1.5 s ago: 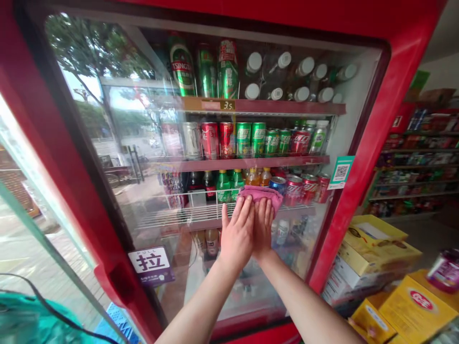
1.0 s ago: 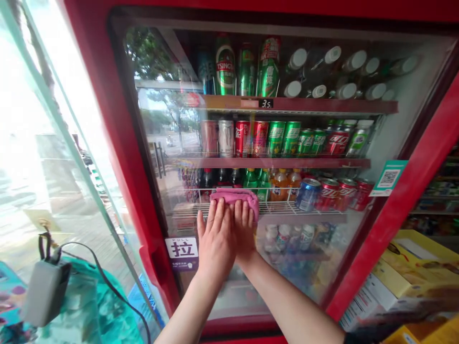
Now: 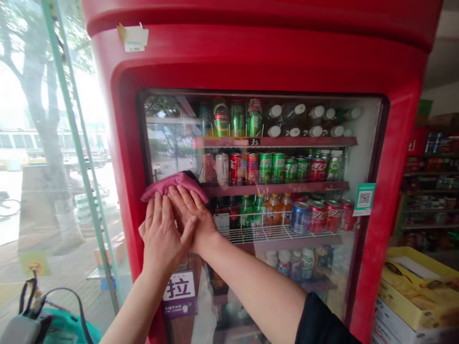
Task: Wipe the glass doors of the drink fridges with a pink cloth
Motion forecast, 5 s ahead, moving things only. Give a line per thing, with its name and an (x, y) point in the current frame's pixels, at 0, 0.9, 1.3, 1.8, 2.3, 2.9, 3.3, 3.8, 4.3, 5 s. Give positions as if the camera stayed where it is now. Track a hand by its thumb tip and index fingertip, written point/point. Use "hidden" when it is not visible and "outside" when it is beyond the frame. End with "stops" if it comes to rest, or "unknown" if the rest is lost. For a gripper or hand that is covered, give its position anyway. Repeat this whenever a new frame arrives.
pink cloth: (174, 191) (201, 178) (166, 172) (219, 164) (252, 163) (172, 160) (204, 157) (261, 152) (317, 148) (375, 145)
left hand: (194, 216)/(167, 192) (199, 205)/(195, 180) (163, 198)/(161, 168) (220, 186)/(214, 159) (245, 181)/(251, 159) (175, 183)/(168, 153) (210, 180)/(204, 151) (263, 176)/(262, 148) (316, 170)/(325, 143) (374, 163)/(382, 141)
right hand: (172, 219)/(165, 196) (199, 210)/(197, 181) (159, 206)/(158, 171) (213, 197)/(213, 162) (239, 195)/(247, 161) (168, 194)/(167, 158) (202, 191)/(198, 158) (256, 184)/(256, 154) (305, 181)/(310, 150) (358, 179)/(371, 143)

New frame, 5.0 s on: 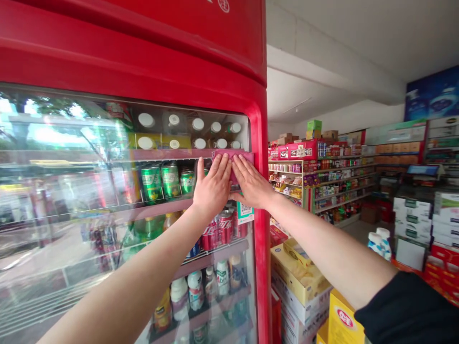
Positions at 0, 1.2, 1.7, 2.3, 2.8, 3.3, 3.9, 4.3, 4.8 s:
pink cloth: (232, 162) (244, 246) (242, 213) (236, 151) (214, 155) (165, 159) (229, 144) (170, 138) (42, 139)
left hand: (230, 181)/(235, 159) (235, 269)/(245, 249) (236, 231)/(244, 213) (231, 167)/(239, 147) (202, 173)/(212, 151) (159, 183)/(157, 154) (220, 160)/(227, 142) (158, 161)/(167, 138) (21, 171)/(32, 136)
right hand: (229, 195)/(231, 160) (236, 274)/(241, 246) (235, 236)/(242, 213) (227, 178)/(236, 149) (212, 174)/(211, 148) (172, 187)/(164, 156) (219, 174)/(227, 139) (164, 176)/(166, 134) (44, 191)/(32, 131)

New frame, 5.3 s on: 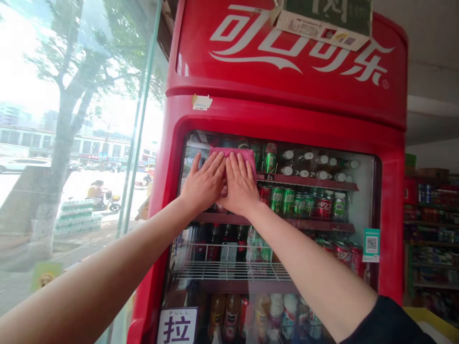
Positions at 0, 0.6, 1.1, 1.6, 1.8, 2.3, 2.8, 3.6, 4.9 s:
pink cloth: (232, 163) (198, 187) (192, 234) (193, 244) (225, 243) (234, 231) (205, 229) (243, 220) (195, 197)
left hand: (224, 179)/(230, 159) (183, 205)/(193, 184) (178, 267)/(177, 242) (189, 264)/(181, 243) (202, 267)/(193, 244) (179, 278)/(168, 252) (187, 277)/(175, 250) (180, 284)/(169, 254) (179, 245)/(162, 212)
right hand: (216, 193)/(227, 158) (179, 213)/(189, 183) (174, 259)/(177, 234) (179, 267)/(180, 242) (210, 263)/(215, 239) (220, 241)/(217, 235) (193, 248)/(183, 237) (232, 231)/(226, 215) (174, 213)/(175, 190)

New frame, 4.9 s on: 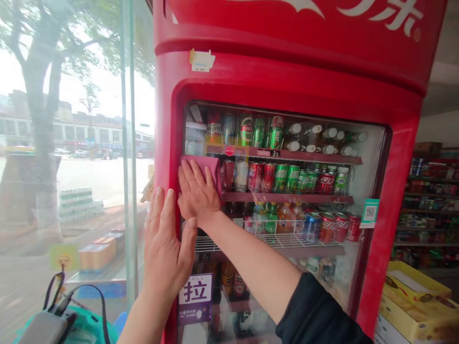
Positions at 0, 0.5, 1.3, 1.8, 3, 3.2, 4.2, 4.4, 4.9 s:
pink cloth: (201, 175) (268, 176) (255, 168) (332, 171) (364, 164) (383, 166) (353, 202) (364, 206) (340, 208)
left hand: (193, 220)/(171, 189) (242, 211)/(225, 183) (290, 196)/(281, 169) (327, 195)/(317, 171) (365, 194)/(358, 168) (366, 196)/(357, 171) (370, 213)/(363, 189) (379, 219)/(375, 194) (335, 222)/(328, 199)
right hand: (181, 192)/(179, 168) (250, 190)/(257, 165) (250, 188)/(239, 173) (318, 187)/(321, 165) (347, 177)/(349, 157) (365, 177)/(369, 157) (335, 213)/(340, 197) (352, 219)/(353, 203) (318, 219)/(328, 202)

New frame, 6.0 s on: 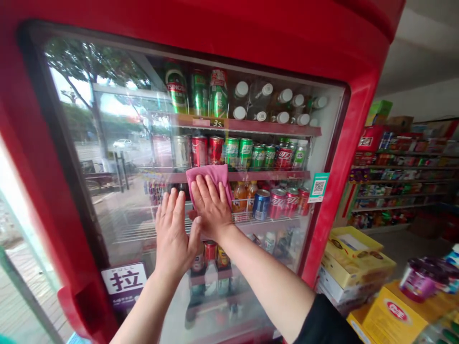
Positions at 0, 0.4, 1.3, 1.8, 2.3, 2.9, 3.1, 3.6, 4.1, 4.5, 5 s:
pink cloth: (209, 185) (247, 180) (160, 184) (103, 200) (163, 177) (89, 177) (100, 167) (167, 164) (95, 150) (175, 141) (242, 146)
left hand: (199, 219)/(183, 192) (162, 226)/(140, 197) (92, 223)/(55, 188) (66, 240)/(23, 204) (81, 245)/(41, 211) (56, 235)/(1, 197) (84, 215)/(57, 174) (122, 215)/(117, 181) (98, 192)/(59, 149) (185, 181)/(164, 139) (230, 164)/(235, 138)
right hand: (189, 208)/(189, 184) (226, 195)/(238, 173) (141, 210)/(133, 185) (74, 238)/(54, 214) (154, 199)/(141, 171) (62, 211)/(47, 185) (85, 196)/(69, 173) (156, 183)/(150, 152) (92, 186)/(65, 162) (171, 173)/(158, 147) (230, 167)/(229, 140)

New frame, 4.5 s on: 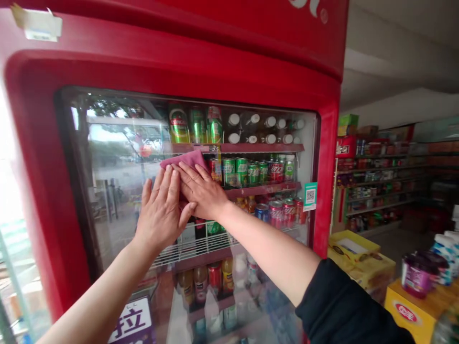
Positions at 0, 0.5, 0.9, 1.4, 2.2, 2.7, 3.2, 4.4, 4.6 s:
pink cloth: (184, 169) (241, 168) (196, 162) (205, 159) (292, 159) (253, 161) (288, 152) (280, 129) (287, 126)
left hand: (195, 204)/(177, 170) (232, 184)/(235, 162) (182, 184)/(181, 155) (202, 182)/(195, 155) (288, 172)/(290, 152) (253, 177)/(259, 151) (285, 167)/(292, 144) (276, 144)/(278, 121) (286, 140)/(283, 121)
right hand: (180, 198)/(168, 176) (232, 187)/(230, 164) (181, 186)/(176, 162) (200, 185)/(194, 161) (280, 178)/(282, 157) (246, 177)/(241, 156) (280, 170)/(278, 148) (267, 151)/(272, 127) (275, 149)/(278, 125)

